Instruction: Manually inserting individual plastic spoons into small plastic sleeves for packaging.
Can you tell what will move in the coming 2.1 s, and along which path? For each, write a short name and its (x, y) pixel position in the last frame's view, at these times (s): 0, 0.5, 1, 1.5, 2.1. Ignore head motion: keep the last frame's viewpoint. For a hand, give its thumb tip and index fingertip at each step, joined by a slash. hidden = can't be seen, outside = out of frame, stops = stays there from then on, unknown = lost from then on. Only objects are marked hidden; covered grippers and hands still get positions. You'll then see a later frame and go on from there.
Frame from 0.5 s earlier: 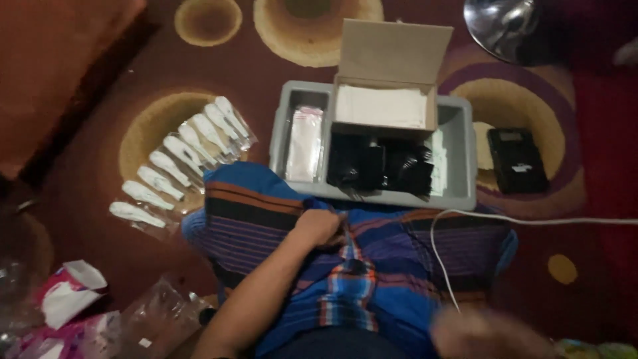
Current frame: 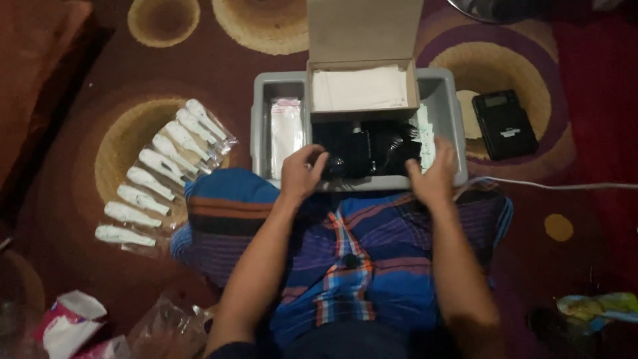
left hand: (328, 157)/(326, 151) (291, 153)/(287, 147) (284, 153)/(280, 149) (284, 153)/(285, 151) (286, 156)/(284, 135)
right hand: (409, 164)/(434, 140) (434, 136)/(442, 131) (425, 154)/(431, 144) (428, 142)/(432, 136) (422, 144)/(425, 137)

